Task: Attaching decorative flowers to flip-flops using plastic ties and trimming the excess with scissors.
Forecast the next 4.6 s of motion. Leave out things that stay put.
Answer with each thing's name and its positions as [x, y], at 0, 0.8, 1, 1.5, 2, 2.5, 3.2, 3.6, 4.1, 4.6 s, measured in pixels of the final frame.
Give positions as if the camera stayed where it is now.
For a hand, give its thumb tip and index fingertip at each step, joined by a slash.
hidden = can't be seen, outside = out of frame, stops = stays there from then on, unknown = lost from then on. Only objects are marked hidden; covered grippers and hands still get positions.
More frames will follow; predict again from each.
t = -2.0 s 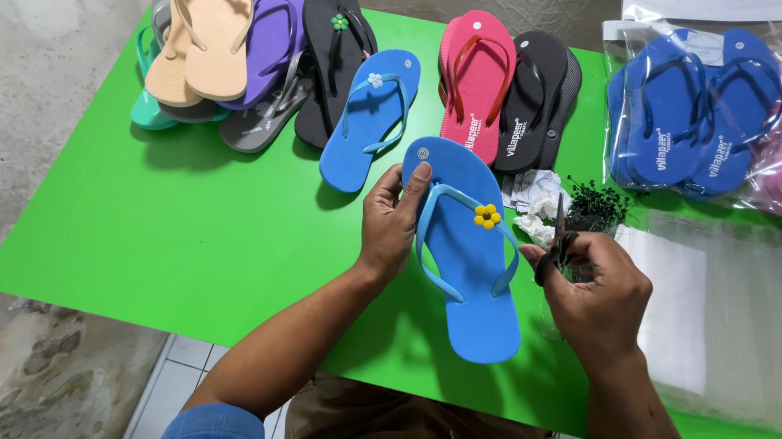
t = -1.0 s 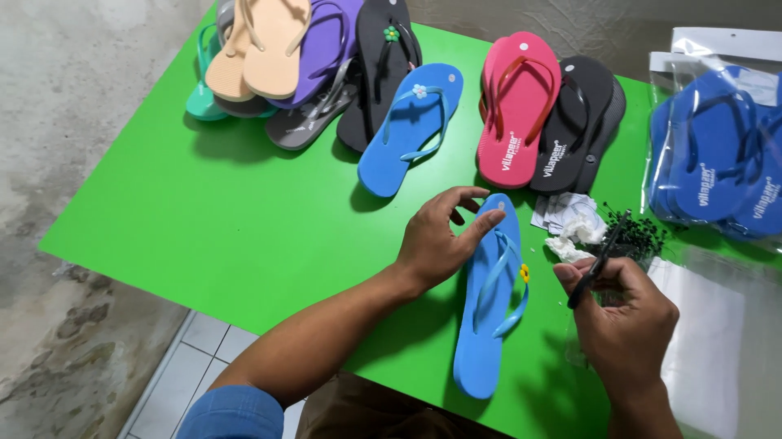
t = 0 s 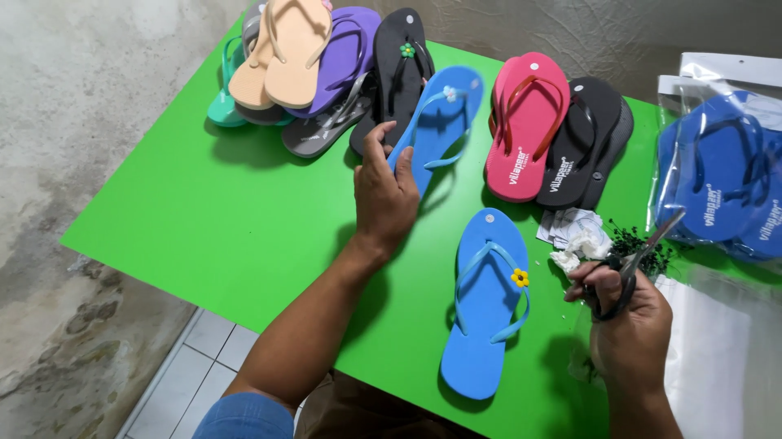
light blue flip-flop with white flower: [430, 132] [530, 275] [523, 279] [517, 275] [508, 289] [466, 251] [455, 257] [463, 256] [465, 259] [457, 271]
black-handled scissors: [634, 262] [612, 282] [608, 288] [592, 294] [588, 300] [617, 274] [552, 257] [533, 249] [548, 257] [541, 273]
left hand: [407, 151]/[393, 127] [510, 229]/[527, 219] [511, 234]/[526, 230] [504, 231]/[520, 227] [521, 242]/[522, 246] [484, 210]/[483, 206] [471, 223]/[457, 224] [483, 243]/[491, 223] [481, 236]/[481, 232] [478, 252]/[476, 250]
right hand: [607, 274]/[588, 284] [545, 287]/[575, 281] [541, 296]/[572, 287] [529, 303]/[559, 288] [525, 317]/[553, 300] [581, 286]/[579, 286] [548, 299]/[582, 281] [519, 279]/[562, 280] [542, 298]/[584, 285] [541, 317]/[582, 294]

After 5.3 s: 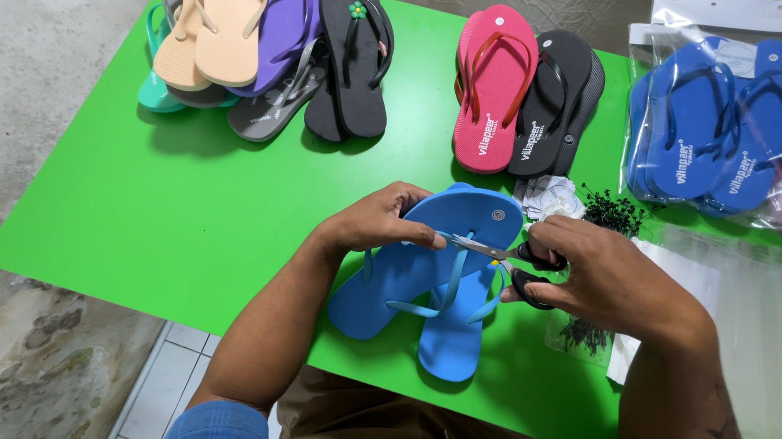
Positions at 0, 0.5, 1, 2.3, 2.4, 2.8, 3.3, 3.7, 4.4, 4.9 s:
light blue flip-flop with white flower: [422, 260] [421, 258] [419, 262] [422, 232] [427, 222] [431, 216] [423, 205] [427, 181] [449, 129] [435, 194]
black-handled scissors: [507, 256] [504, 256] [502, 256] [541, 209] [526, 217] [498, 242] [525, 211] [547, 193] [541, 204] [577, 176]
left hand: [444, 242]/[445, 238] [442, 241]/[444, 236] [444, 246]/[445, 240] [442, 182]/[441, 198] [435, 172]/[443, 185] [433, 169]/[441, 180] [410, 143]/[421, 159] [377, 130]/[382, 123] [337, 117]/[364, 98] [386, 129]/[402, 115]
right hand: [517, 298]/[553, 274] [518, 292]/[557, 272] [505, 302]/[549, 272] [520, 241]/[556, 247] [506, 251]/[542, 247] [486, 268]/[512, 280] [510, 241]/[520, 250] [530, 219]/[534, 232] [527, 203]/[567, 204] [530, 207]/[533, 202]

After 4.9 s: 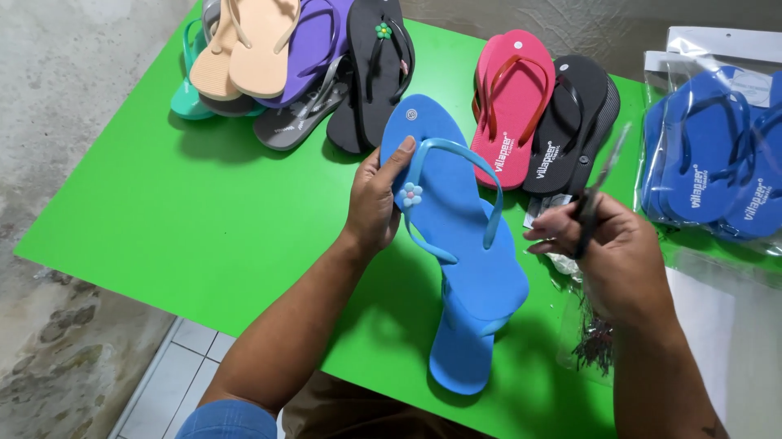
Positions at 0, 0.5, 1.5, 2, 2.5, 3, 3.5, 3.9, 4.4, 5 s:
light blue flip-flop with white flower: [452, 207] [446, 206] [406, 272] [433, 251] [429, 238] [431, 232] [418, 250] [414, 248] [409, 242] [387, 238]
black-handled scissors: [593, 195] [622, 185] [545, 211] [584, 202] [557, 197] [555, 195] [548, 201] [607, 190] [580, 260] [555, 290]
left hand: [408, 143]/[422, 130] [403, 140]/[415, 131] [473, 216]/[457, 248] [447, 177]/[454, 222] [454, 220]/[463, 186] [456, 224]/[465, 197] [445, 219]/[469, 201] [439, 182]/[487, 183] [435, 177]/[478, 180] [419, 197]/[405, 158]
right hand: [545, 223]/[548, 218] [582, 199]/[553, 211] [501, 231]/[534, 211] [536, 213]/[566, 197] [517, 211]/[541, 203] [514, 209]/[537, 202] [513, 210]/[536, 205] [592, 192]/[572, 218] [553, 271]/[593, 307] [549, 313]/[578, 327]

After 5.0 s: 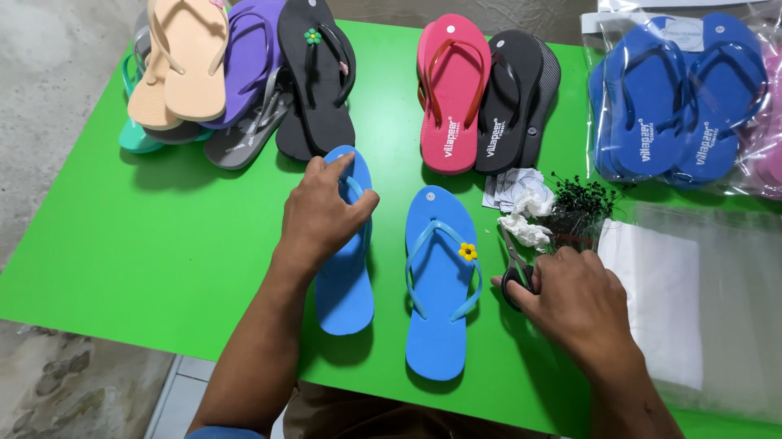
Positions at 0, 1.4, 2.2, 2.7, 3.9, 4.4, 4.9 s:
light blue flip-flop with yellow flower: [439, 283] [435, 280] [465, 251] [460, 259] [497, 268] [477, 275] [471, 269]
crumpled white tissue: [528, 219] [548, 209] [544, 211] [573, 206] [554, 219] [520, 232] [519, 221]
left hand: [367, 195]/[351, 159] [432, 238]/[411, 240] [491, 214]/[474, 218] [474, 210]/[459, 220] [501, 236]/[491, 204] [506, 218]/[517, 224] [496, 213]/[504, 235]
right hand: [512, 288]/[542, 298] [534, 220]/[532, 213] [541, 204]/[540, 195] [572, 197]/[558, 191] [535, 203]/[526, 225] [535, 204]/[504, 230] [494, 211]/[490, 251]

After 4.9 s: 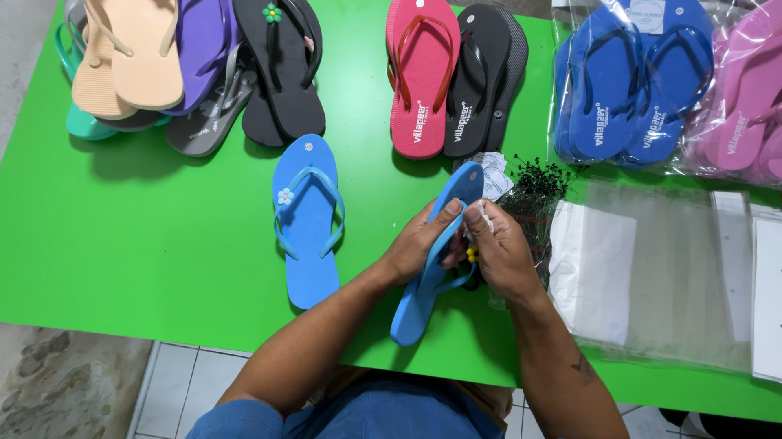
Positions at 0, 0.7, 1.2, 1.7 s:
light blue flip-flop with yellow flower: [437, 254] [432, 240] [422, 249] [420, 253]
crumpled white tissue: [479, 217] [519, 198] [523, 203] [455, 201]
left hand: [460, 204]/[467, 223] [441, 183]/[464, 207] [425, 188]/[459, 209] [417, 201]/[447, 209]
right hand: [457, 207]/[453, 242] [519, 189]/[518, 175] [533, 185]/[519, 178] [451, 197]/[448, 174]

